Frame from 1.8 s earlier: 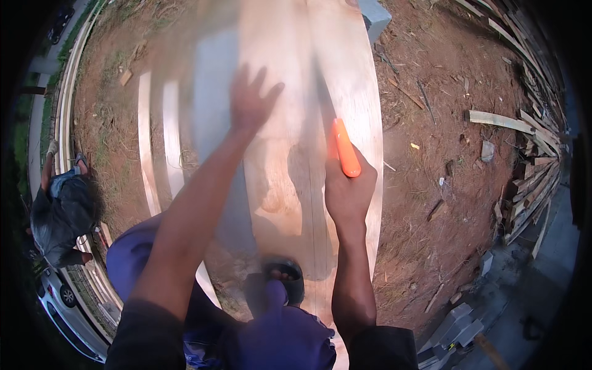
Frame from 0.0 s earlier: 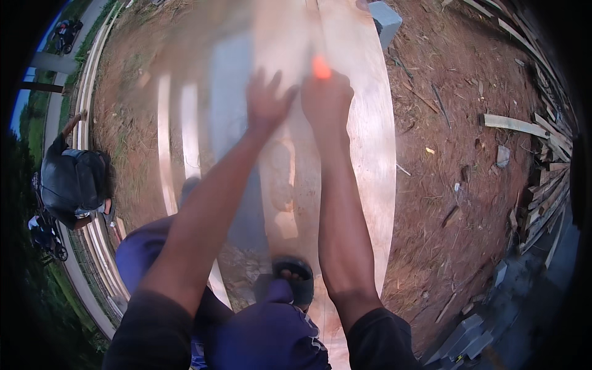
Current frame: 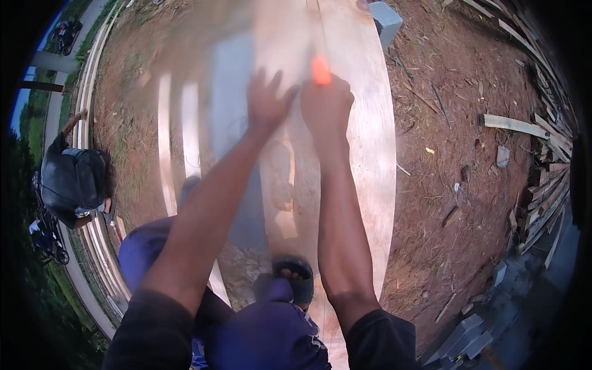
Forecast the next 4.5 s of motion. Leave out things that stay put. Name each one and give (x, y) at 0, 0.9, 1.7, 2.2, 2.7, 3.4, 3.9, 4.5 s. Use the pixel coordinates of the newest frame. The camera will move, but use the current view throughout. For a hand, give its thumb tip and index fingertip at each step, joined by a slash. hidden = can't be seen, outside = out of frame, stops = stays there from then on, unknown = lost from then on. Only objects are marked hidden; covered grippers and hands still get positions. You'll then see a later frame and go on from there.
hand saw with orange handle: (318, 59) (322, 99) (323, 108) (319, 88) (320, 76) (336, 183) (331, 173) (334, 178)
right hand: (315, 91)/(316, 87) (325, 135)/(318, 127) (325, 149)/(321, 145) (320, 123)/(321, 121) (322, 108)/(324, 118) (337, 225)/(342, 194) (334, 221)/(339, 190) (339, 218)/(340, 195)

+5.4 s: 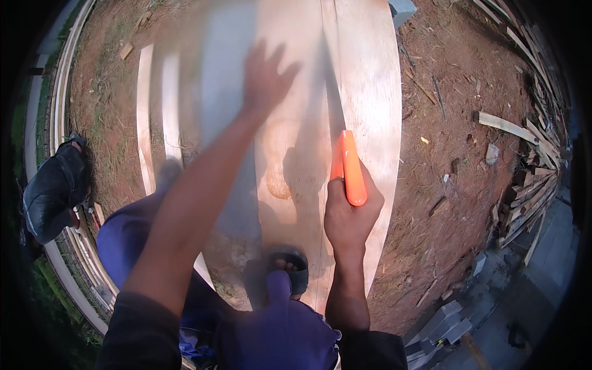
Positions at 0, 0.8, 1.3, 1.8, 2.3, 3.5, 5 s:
hand saw with orange handle: (344, 131) (353, 83) (350, 88) (362, 106) (356, 128) (361, 73) (351, 97)
right hand: (337, 183)/(347, 150) (348, 121)/(348, 108) (345, 129)/(349, 107) (355, 150)/(361, 124) (364, 168)/(361, 179) (358, 101)/(359, 115) (339, 147)/(337, 162)

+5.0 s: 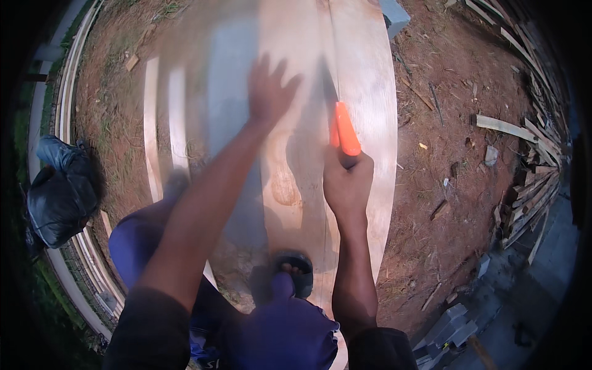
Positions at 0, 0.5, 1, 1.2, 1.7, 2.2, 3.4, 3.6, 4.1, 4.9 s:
hand saw with orange handle: (339, 104) (349, 165) (358, 210) (341, 69) (343, 108) (345, 154) (348, 76) (338, 117) (336, 76) (354, 236)
left hand: (303, 80)/(284, 61) (299, 80)/(281, 61) (304, 79)/(286, 59) (311, 75)/(293, 54) (308, 80)/(289, 60) (302, 80)/(284, 60) (317, 77)/(297, 54) (302, 83)/(284, 63) (304, 78)/(286, 59) (303, 77)/(285, 58)
right hand: (330, 150)/(328, 164) (348, 214)/(345, 221) (351, 252)/(351, 257) (339, 99)/(344, 114) (341, 150)/(343, 162) (340, 198)/(340, 209) (344, 166)/(345, 179) (328, 182)/(330, 193) (324, 119)/(327, 130) (342, 279)/(344, 285)

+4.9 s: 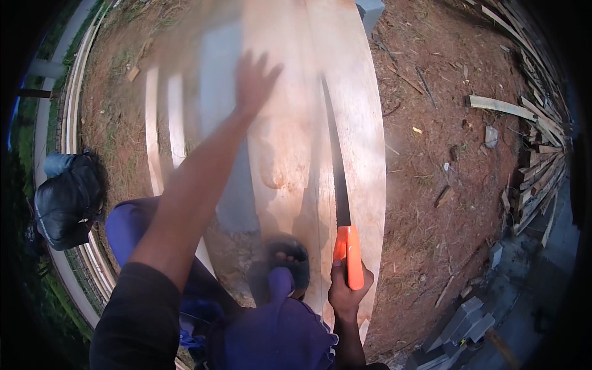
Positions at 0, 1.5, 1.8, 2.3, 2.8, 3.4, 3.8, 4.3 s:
hand saw with orange handle: (343, 215) (331, 46) (347, 171) (348, 167) (339, 147) (346, 177) (325, 70) (330, 54)
right hand: (335, 262)/(337, 269) (333, 78)/(336, 91) (346, 204)/(343, 215) (344, 197)/(343, 210) (341, 183)/(341, 195) (342, 207)/(341, 219) (322, 115)/(324, 127) (321, 94)/(322, 108)

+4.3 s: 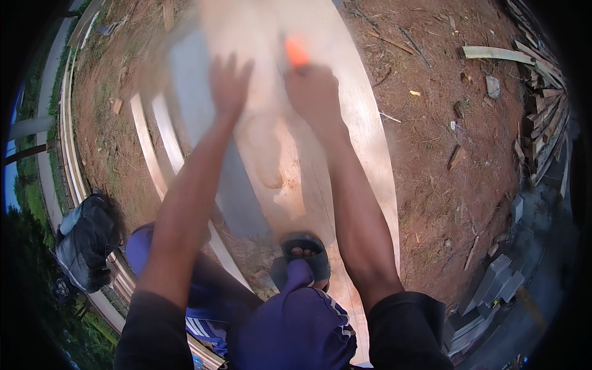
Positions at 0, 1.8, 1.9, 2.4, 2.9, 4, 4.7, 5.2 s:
hand saw with orange handle: (291, 40) (336, 182) (328, 150) (341, 179) (343, 197) (341, 193) (303, 77) (318, 118)
right hand: (293, 85)/(298, 98) (338, 210)/(337, 215) (335, 200)/(335, 206) (349, 229)/(346, 234) (344, 237)/(344, 237) (346, 239)/(342, 239) (308, 119)/(312, 129) (322, 166)/(326, 175)

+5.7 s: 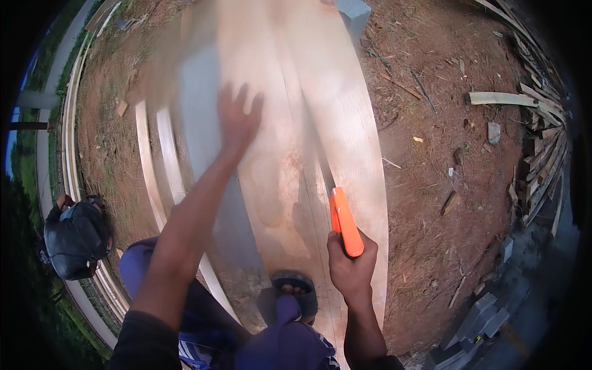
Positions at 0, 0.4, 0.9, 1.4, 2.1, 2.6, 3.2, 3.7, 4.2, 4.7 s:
hand saw with orange handle: (334, 187) (347, 236) (341, 211) (334, 167) (331, 169) (341, 198) (337, 194) (357, 249) (352, 246) (324, 205)
left hand: (260, 98)/(244, 86) (261, 95)/(249, 84) (257, 95)/(245, 85) (250, 92)/(240, 81) (266, 95)/(245, 79) (287, 118)/(269, 87) (287, 120)/(265, 88) (295, 115)/(273, 82) (292, 111)/(269, 79) (282, 113)/(260, 83)
right hand: (332, 237)/(331, 241) (344, 278)/(343, 272) (342, 262)/(342, 267) (337, 212)/(340, 224) (321, 222)/(329, 232) (341, 253)/(343, 254) (336, 242)/(337, 246) (353, 297)/(351, 296) (349, 296)/(347, 297) (320, 254)/(324, 262)

